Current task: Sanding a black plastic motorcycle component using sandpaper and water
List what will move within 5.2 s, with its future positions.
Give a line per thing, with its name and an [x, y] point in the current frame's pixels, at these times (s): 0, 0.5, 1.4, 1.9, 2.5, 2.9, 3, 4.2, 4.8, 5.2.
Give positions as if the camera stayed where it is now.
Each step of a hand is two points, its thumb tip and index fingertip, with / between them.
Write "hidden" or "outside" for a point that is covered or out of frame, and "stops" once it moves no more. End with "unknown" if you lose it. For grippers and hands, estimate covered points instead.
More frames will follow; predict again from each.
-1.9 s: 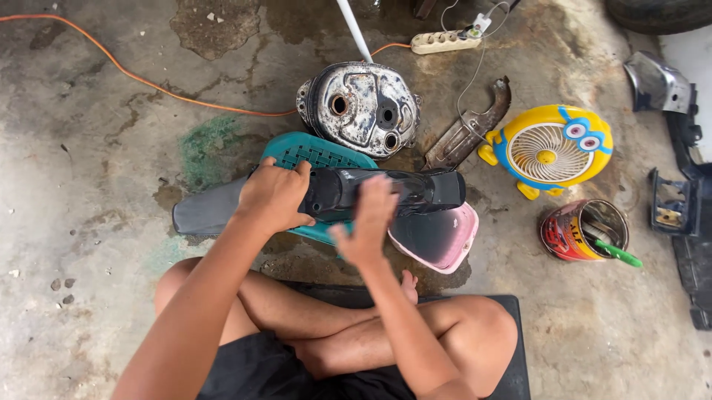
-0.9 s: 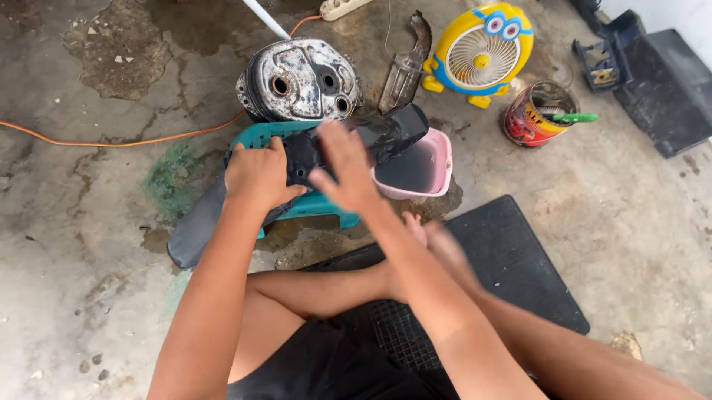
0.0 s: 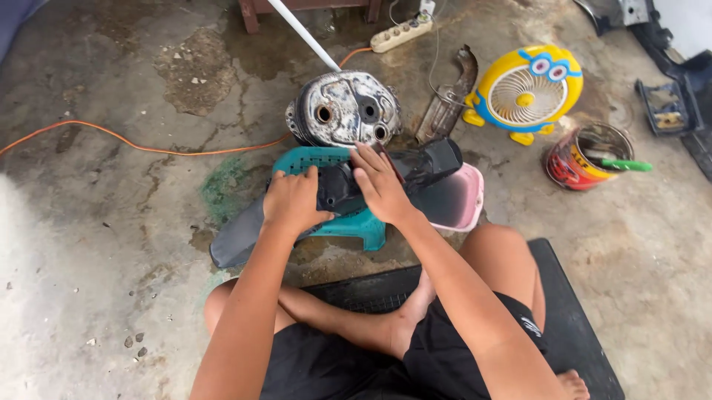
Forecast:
long black plastic motorcycle part: [338, 189] [348, 183] [361, 179] [363, 179] [366, 174] [365, 173] [364, 174] [355, 177] stops
reddish-brown sandpaper: [385, 162] [409, 163] [429, 154] [409, 168] [434, 155] [432, 156] [411, 169] [401, 168] [424, 155] [426, 154]
right hand: [356, 169]/[348, 148] [377, 169]/[373, 146] [408, 164]/[415, 141] [383, 188]/[392, 151] [414, 165]/[421, 147] [415, 162]/[421, 143] [390, 184]/[394, 153] [379, 189]/[385, 156] [416, 163]/[416, 145] [410, 170]/[412, 148]

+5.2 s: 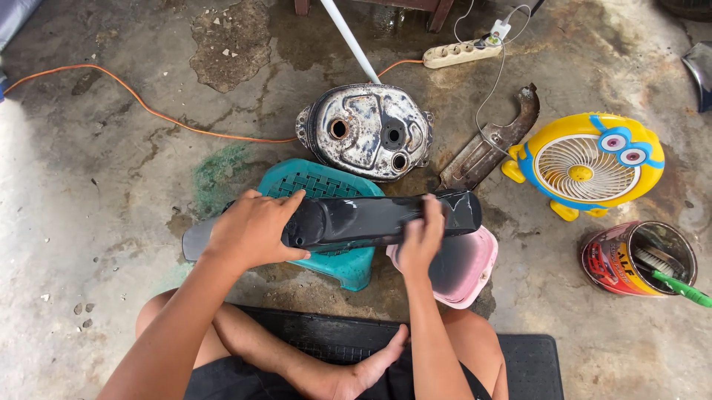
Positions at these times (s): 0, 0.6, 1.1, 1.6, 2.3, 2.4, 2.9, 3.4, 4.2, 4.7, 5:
reddish-brown sandpaper: [435, 213] [425, 216] [415, 219] [410, 223] [442, 212] [439, 213] [440, 215] [447, 217] [445, 216] [433, 217] [442, 215]
right hand: [410, 227]/[421, 201] [408, 227]/[416, 202] [396, 228]/[409, 197] [385, 231]/[398, 197] [427, 212]/[432, 195] [424, 214]/[432, 197] [422, 216]/[430, 198] [429, 215]/[433, 197] [434, 217]/[434, 199] [419, 223]/[424, 200] [431, 217]/[433, 197]

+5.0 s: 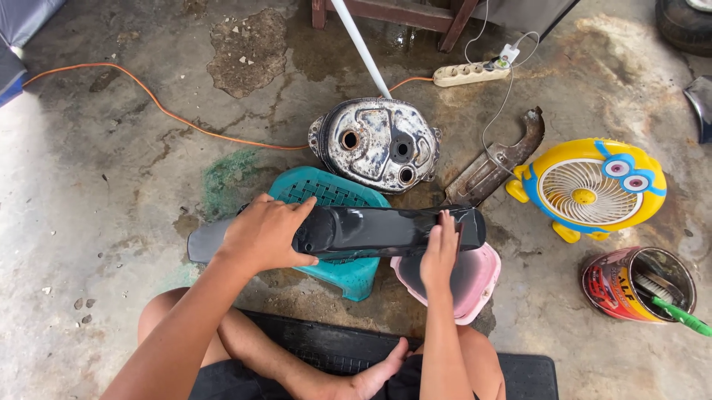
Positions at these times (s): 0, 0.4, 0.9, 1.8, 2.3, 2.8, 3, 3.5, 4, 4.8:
reddish-brown sandpaper: [449, 230] [445, 229] [442, 228] [433, 229] [447, 229] [432, 234] [447, 228] [431, 232] [446, 228] [442, 229]
right hand: [438, 231]/[440, 212] [433, 230]/[437, 209] [429, 229]/[434, 209] [416, 235]/[434, 207] [427, 229]/[441, 209] [404, 239]/[425, 211] [432, 229]/[439, 210] [411, 237]/[425, 210] [426, 229]/[436, 209] [424, 232]/[437, 212]

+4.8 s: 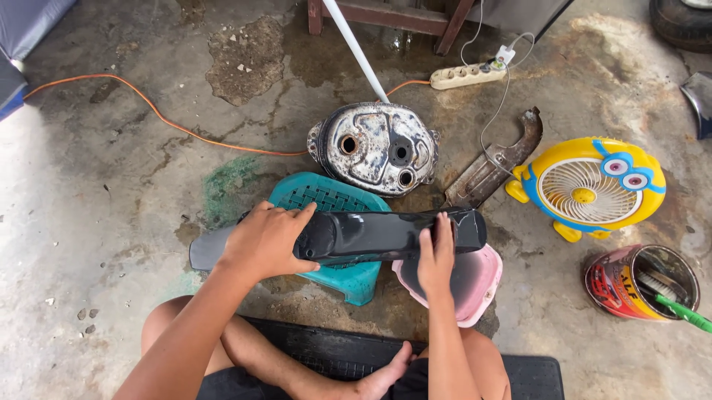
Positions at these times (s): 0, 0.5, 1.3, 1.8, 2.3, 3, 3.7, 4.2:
right hand: [425, 234]/[437, 214] [409, 240]/[426, 214] [425, 235]/[432, 213] [427, 237]/[435, 215] [423, 237]/[433, 215] [418, 239]/[429, 215] [415, 240]/[428, 217] [423, 234]/[432, 213]

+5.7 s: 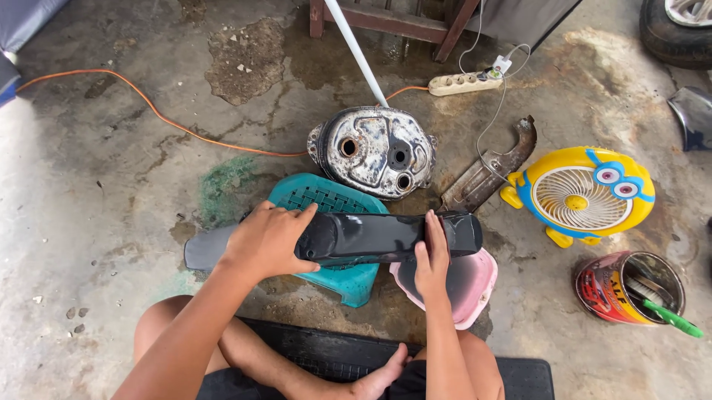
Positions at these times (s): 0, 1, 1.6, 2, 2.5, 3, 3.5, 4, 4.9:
reddish-brown sandpaper: [435, 232] [433, 235] [435, 232] [438, 235] [465, 231] [472, 234] [462, 234] [436, 241] [367, 223]
left hand: [314, 265]/[315, 207] [314, 264]/[316, 206] [314, 267]/[316, 209] [313, 268]/[315, 209] [310, 268]/[312, 209] [310, 270]/[310, 208] [311, 270]/[310, 209] [310, 268]/[311, 207] [329, 253]/[310, 174]
right hand: [424, 238]/[430, 215] [418, 242]/[426, 215] [430, 239]/[429, 214] [427, 241]/[434, 216] [441, 231]/[457, 216] [445, 228]/[465, 215] [446, 229]/[463, 216] [404, 253]/[422, 220] [311, 257]/[349, 203]

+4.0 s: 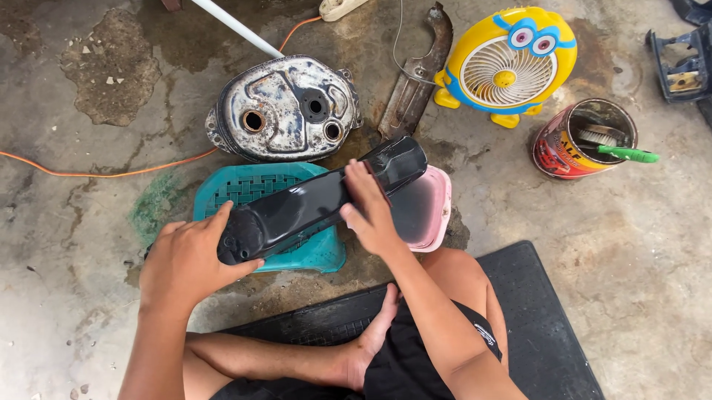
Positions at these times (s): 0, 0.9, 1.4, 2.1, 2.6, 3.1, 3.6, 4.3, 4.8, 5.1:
long black plastic motorcycle part: [280, 217] [242, 225] [233, 236] [242, 228] [245, 224] [216, 236] [239, 227] [241, 225] [204, 242] [237, 229]
reddish-brown sandpaper: [366, 183] [279, 200] [316, 181] [339, 173] [327, 176] [253, 205] [362, 162] [340, 173] [244, 207] [325, 176]
left hand: [255, 265]/[228, 205] [252, 248]/[192, 178] [192, 219]/[156, 175] [207, 219]/[196, 193] [195, 218]/[182, 191] [185, 220]/[163, 188] [187, 221]/[162, 187] [182, 220]/[157, 186] [172, 223]/[151, 186] [173, 223]/[153, 187]
right hand: [339, 210]/[345, 168] [235, 260]/[255, 187] [281, 185]/[292, 164] [307, 175]/[319, 158] [301, 188]/[302, 163] [204, 248]/[221, 196] [342, 154]/[345, 153] [318, 167]/[316, 158] [190, 260]/[213, 201] [301, 186]/[301, 163]

